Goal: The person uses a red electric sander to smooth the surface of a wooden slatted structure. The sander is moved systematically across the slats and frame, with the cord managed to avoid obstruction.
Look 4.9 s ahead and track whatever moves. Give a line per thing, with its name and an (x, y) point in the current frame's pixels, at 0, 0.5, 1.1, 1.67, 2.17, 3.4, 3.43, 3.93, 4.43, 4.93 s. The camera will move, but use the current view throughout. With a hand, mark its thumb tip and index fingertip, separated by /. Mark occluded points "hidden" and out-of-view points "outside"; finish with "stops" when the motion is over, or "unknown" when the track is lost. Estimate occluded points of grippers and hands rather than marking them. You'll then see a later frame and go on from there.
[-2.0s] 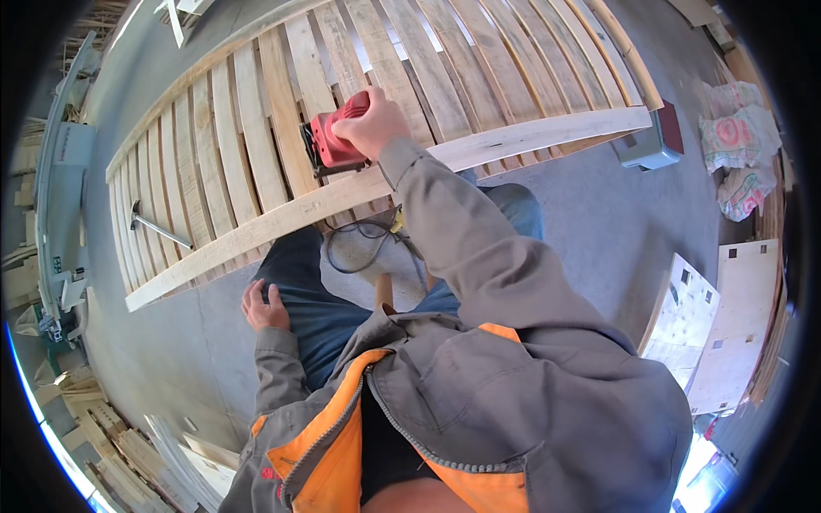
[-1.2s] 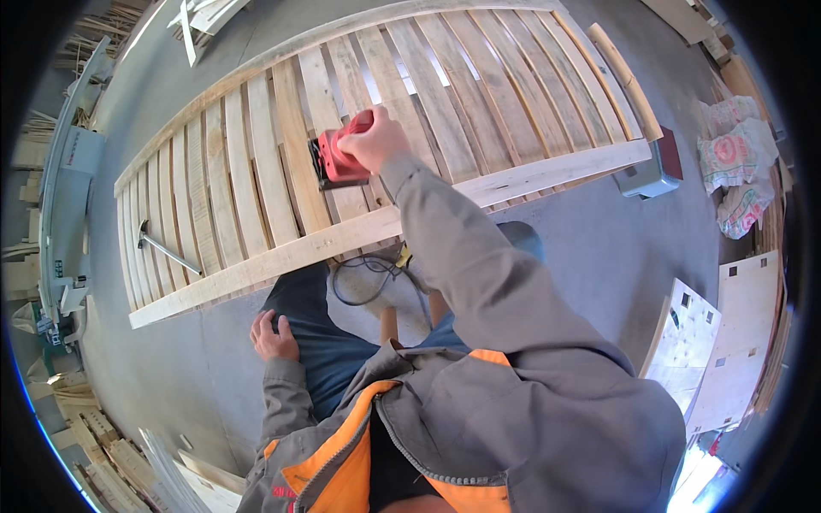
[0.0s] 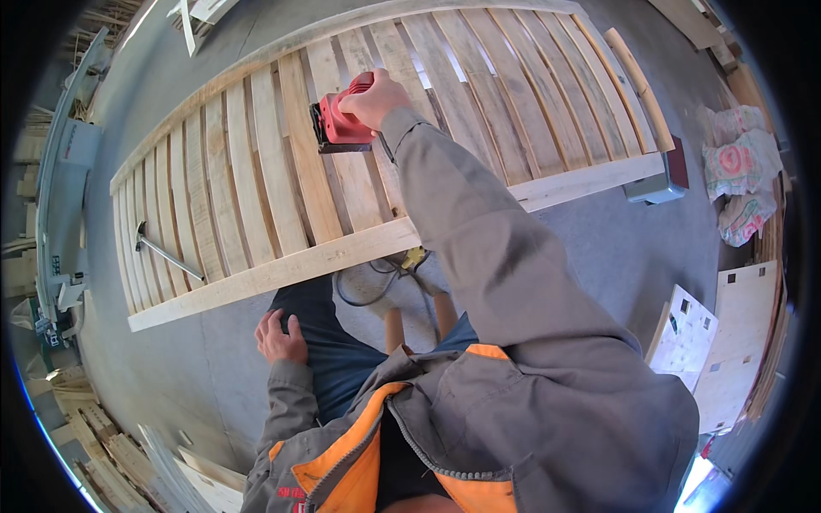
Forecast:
red electric sander: (341, 118) (355, 164) (339, 98) (338, 103) (353, 156) (325, 44) (324, 42) (327, 49) (335, 71) (325, 40)
right hand: (348, 104)/(370, 84) (365, 155)/(391, 119) (341, 83)/(358, 67) (342, 88)/(362, 69) (360, 147)/(385, 117) (324, 31)/(345, 18) (325, 30)/(345, 18) (328, 35)/(345, 22) (337, 57)/(355, 44) (325, 26)/(345, 16)

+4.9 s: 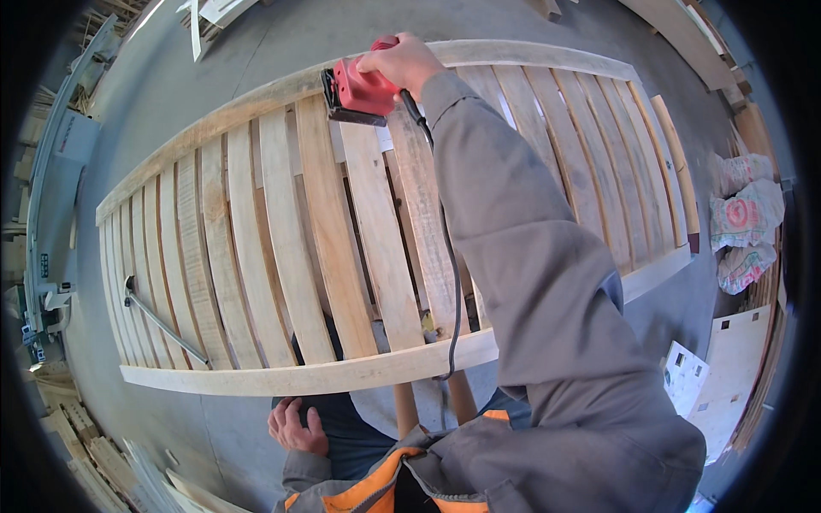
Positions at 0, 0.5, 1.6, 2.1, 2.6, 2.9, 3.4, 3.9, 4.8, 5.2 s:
red electric sander: (359, 87) (373, 143) (392, 241) (411, 236) (410, 231) (410, 229) stops
left hand: (312, 414)/(299, 405) (313, 411)/(299, 402) (341, 102)/(336, 83) (355, 86)/(353, 72) (353, 86)/(347, 78) (355, 88)/(350, 83) (352, 85)/(346, 86) (307, 67)/(303, 65) (353, 88)/(344, 87) (353, 87)/(346, 89)
right hand: (364, 70)/(386, 55) (377, 127)/(399, 103) (401, 248)/(432, 199) (409, 253)/(441, 202) (410, 250)/(443, 201) (412, 248)/(445, 197) (412, 246)/(446, 196) stops

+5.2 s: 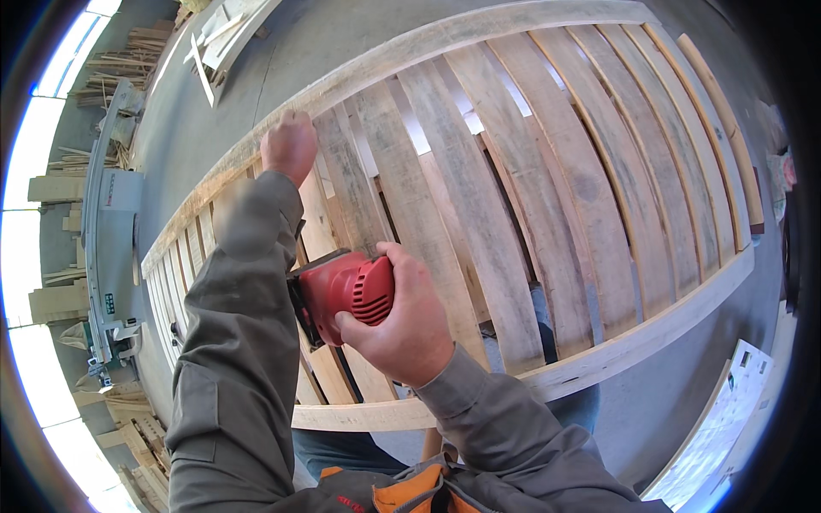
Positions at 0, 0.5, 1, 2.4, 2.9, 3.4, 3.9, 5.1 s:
red electric sander: (343, 294) (340, 291) (340, 290) (340, 287) (347, 276) (320, 195) (309, 131) (310, 128)
left hand: (308, 125)/(304, 128) (308, 126)/(302, 128) (304, 123)/(298, 126) (225, 193)/(208, 162) (267, 442)/(251, 427) (324, 444)/(313, 434) (318, 442)/(310, 433) (318, 438)/(312, 432)
right hand: (346, 315)/(387, 244) (345, 313)/(387, 242) (345, 312)/(386, 239) (345, 298)/(384, 239) (346, 276)/(383, 226) (308, 181)/(342, 139) (294, 114)/(329, 85) (300, 109)/(323, 92)

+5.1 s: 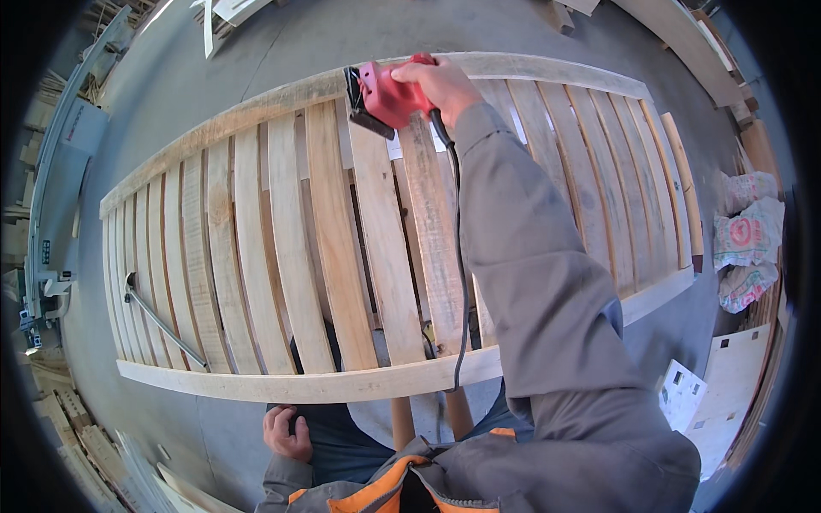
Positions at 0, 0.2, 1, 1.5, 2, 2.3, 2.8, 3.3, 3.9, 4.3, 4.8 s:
red electric sander: (386, 94) (388, 95) (410, 197) (425, 281) (432, 319) (432, 310) (416, 231) (399, 148) (389, 93) (399, 109) (427, 204)
right hand: (394, 74)/(405, 69) (396, 70)/(401, 69) (424, 186)/(436, 163) (442, 277)/(453, 245) (448, 323)/(463, 282) (450, 311)/(461, 275) (435, 222)/(445, 196) (411, 133)/(422, 117) (396, 68)/(397, 70) (404, 87)/(410, 86) (439, 194)/(447, 175)

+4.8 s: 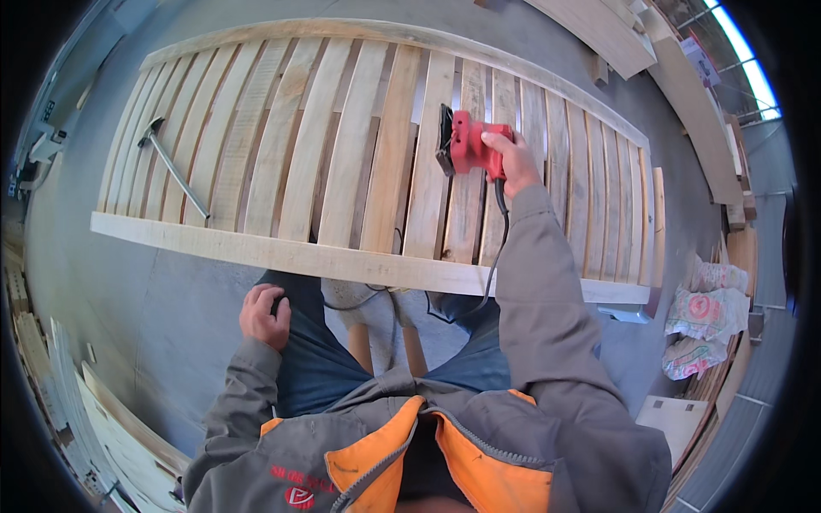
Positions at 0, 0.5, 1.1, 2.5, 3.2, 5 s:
red electric sander: (471, 142) (469, 200) (461, 228) (458, 228) (471, 213) (486, 120)
right hand: (485, 135)/(490, 130) (483, 197)/(490, 185) (473, 227)/(484, 210) (454, 223)/(489, 187) (470, 200)/(501, 169) (481, 100)/(514, 79)

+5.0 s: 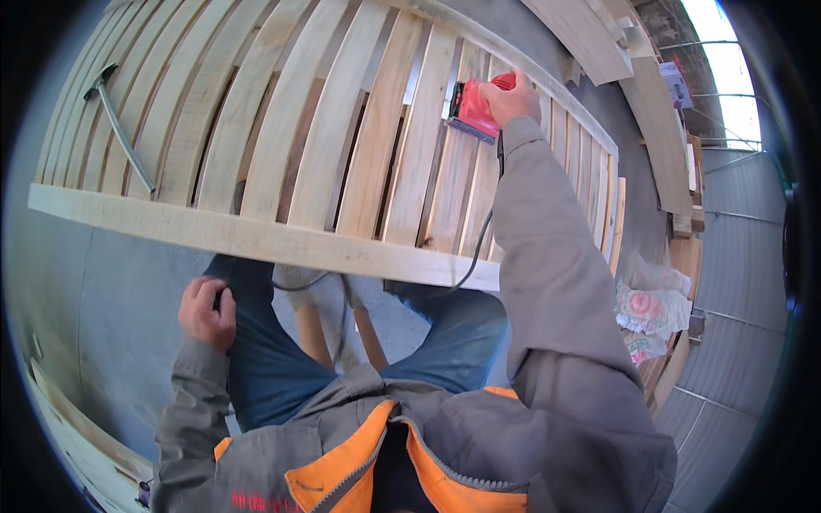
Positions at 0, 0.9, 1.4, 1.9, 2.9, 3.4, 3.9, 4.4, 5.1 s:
red electric sander: (476, 106) (463, 50) (462, 111) (447, 174) (478, 152) (487, 106) (497, 81) (498, 68) (487, 106)
right hand: (478, 86)/(513, 71) (464, 29)/(489, 19) (466, 93)/(499, 74) (452, 160)/(487, 131) (485, 134)/(516, 116) (490, 84)/(520, 70) (502, 61)/(526, 52) (501, 47)/(521, 40) (491, 89)/(522, 73)

